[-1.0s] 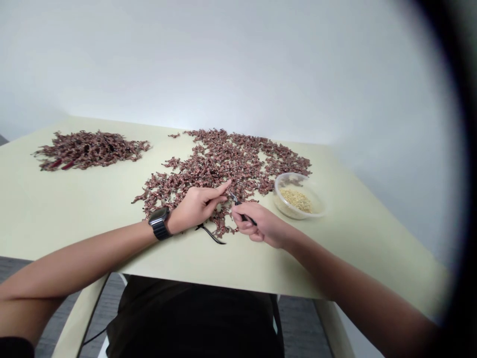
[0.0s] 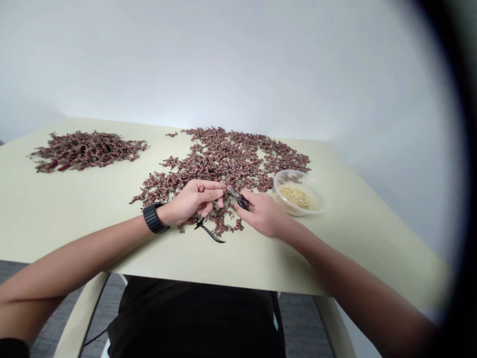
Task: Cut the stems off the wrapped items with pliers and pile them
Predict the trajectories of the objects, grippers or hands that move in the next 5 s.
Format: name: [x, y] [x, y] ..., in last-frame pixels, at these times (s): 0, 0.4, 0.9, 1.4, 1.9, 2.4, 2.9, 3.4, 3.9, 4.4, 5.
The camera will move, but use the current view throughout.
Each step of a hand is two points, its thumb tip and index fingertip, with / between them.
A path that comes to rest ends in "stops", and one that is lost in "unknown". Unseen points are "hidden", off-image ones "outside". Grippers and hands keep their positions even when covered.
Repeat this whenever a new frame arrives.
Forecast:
left hand: [224, 193]/[229, 190] [227, 198]/[231, 188] [224, 188]/[225, 183] [227, 193]/[227, 189] [228, 194]/[228, 189] [227, 194]/[227, 189] [227, 197]/[217, 208] [226, 193]/[215, 210] [226, 190]/[215, 209] [226, 190]/[214, 206] [229, 196]/[219, 215]
right hand: [237, 207]/[246, 211] [231, 212]/[241, 220] [238, 202]/[250, 205] [237, 205]/[250, 207] [238, 206]/[249, 208] [238, 206]/[249, 209] [235, 207]/[249, 213] [240, 201]/[253, 205] [242, 204]/[250, 205] [241, 205]/[250, 205] [236, 206]/[245, 211]

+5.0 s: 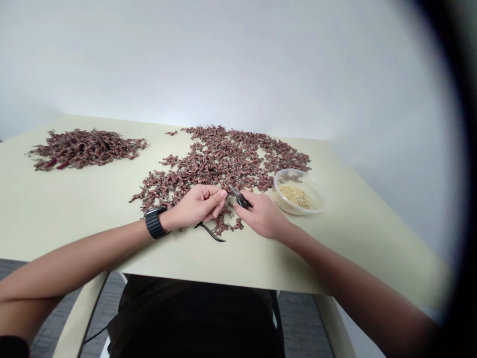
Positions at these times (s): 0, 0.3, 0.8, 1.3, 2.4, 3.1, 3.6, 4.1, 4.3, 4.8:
black-handled pliers: [240, 199] [240, 198] [240, 197] [241, 198] [245, 197] stops
right hand: [236, 205]/[245, 211] [235, 204]/[243, 210] [237, 205]/[246, 210] [238, 206]/[247, 210] [240, 204]/[252, 207] [240, 204]/[251, 205] [239, 204]/[251, 208] [241, 201]/[251, 210] [241, 200]/[254, 202] [243, 201]/[252, 202]

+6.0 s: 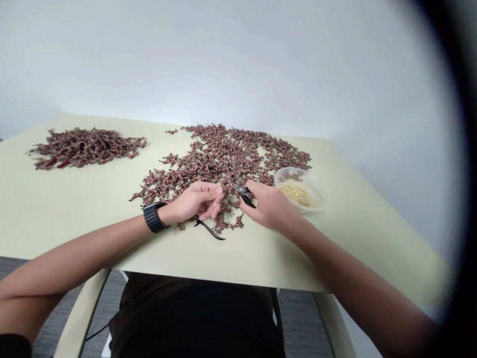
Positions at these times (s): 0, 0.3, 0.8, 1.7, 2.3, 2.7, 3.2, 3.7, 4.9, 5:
left hand: [223, 190]/[216, 204] [223, 189]/[217, 203] [228, 200]/[220, 211] [224, 187]/[217, 201] [231, 195]/[220, 212] [225, 198]/[216, 206] [223, 195]/[215, 203] [225, 188]/[220, 203] [221, 198]/[214, 205] [217, 198]/[213, 202]
right hand: [243, 200]/[252, 199] [242, 200]/[252, 201] [233, 205]/[243, 212] [238, 200]/[250, 203] [234, 202]/[245, 210] [232, 204]/[243, 212] [238, 198]/[248, 207] [237, 199]/[249, 201] [236, 204]/[246, 214] [239, 202]/[248, 213]

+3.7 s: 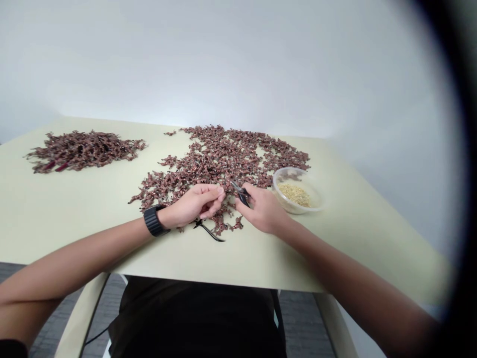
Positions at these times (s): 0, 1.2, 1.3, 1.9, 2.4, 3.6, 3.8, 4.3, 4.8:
left hand: [224, 189]/[219, 205] [220, 199]/[214, 206] [216, 199]/[212, 204] [224, 189]/[217, 201] [223, 187]/[215, 201] [225, 189]/[218, 206] [221, 188]/[214, 201] [221, 187]/[212, 200] [226, 191]/[217, 210]
right hand: [237, 200]/[249, 202] [235, 205]/[245, 215] [238, 204]/[248, 215] [238, 201]/[250, 204] [239, 201]/[251, 204] [235, 203]/[247, 206] [237, 202]/[249, 204] [240, 202]/[250, 203] [235, 204]/[246, 211]

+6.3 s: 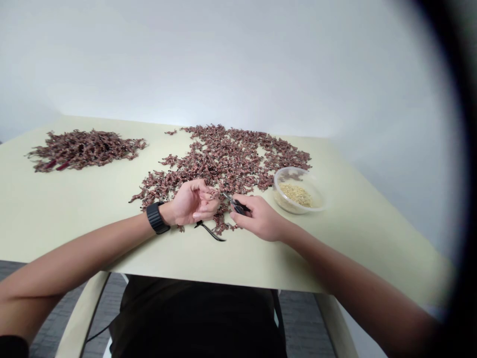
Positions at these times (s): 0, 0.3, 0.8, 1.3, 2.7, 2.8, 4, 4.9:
black-handled pliers: [236, 205] [235, 208] [236, 203] [233, 219] [237, 201] [240, 198] [235, 203] [238, 197]
small reddish-brown wrapped item: [213, 194] [213, 196] [221, 192] [219, 198] [221, 189] [224, 184] [222, 189] [225, 190]
left hand: [209, 191]/[200, 197] [211, 194]/[202, 200] [223, 185]/[220, 193] [222, 203]/[222, 204] [221, 188]/[225, 189] [221, 186]/[227, 182] [223, 195]/[228, 185] [226, 193]/[227, 206]
right hand: [231, 215]/[240, 217] [229, 219]/[238, 221] [235, 213]/[246, 212] [233, 231]/[245, 232] [235, 210]/[246, 212] [235, 207]/[248, 209] [231, 212]/[241, 217] [236, 206]/[247, 208]

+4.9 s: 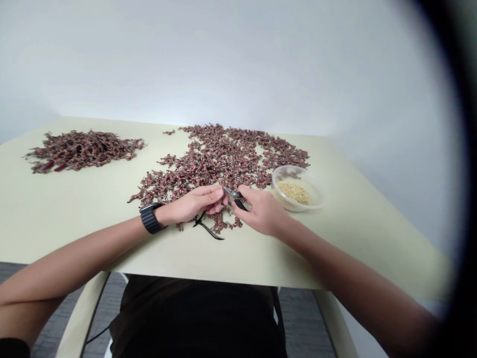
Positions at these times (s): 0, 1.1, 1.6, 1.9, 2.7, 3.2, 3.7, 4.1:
left hand: [224, 191]/[226, 205] [223, 189]/[225, 203] [222, 189]/[224, 205] [222, 187]/[223, 206] [227, 194]/[218, 202] [222, 194]/[218, 195] [223, 192]/[225, 202] [226, 195]/[227, 201]
right hand: [235, 205]/[245, 207] [232, 204]/[242, 206] [233, 205]/[244, 206] [233, 206]/[244, 206] [227, 207]/[238, 214] [232, 207]/[241, 216] [232, 205]/[242, 207] [231, 206]/[244, 208]

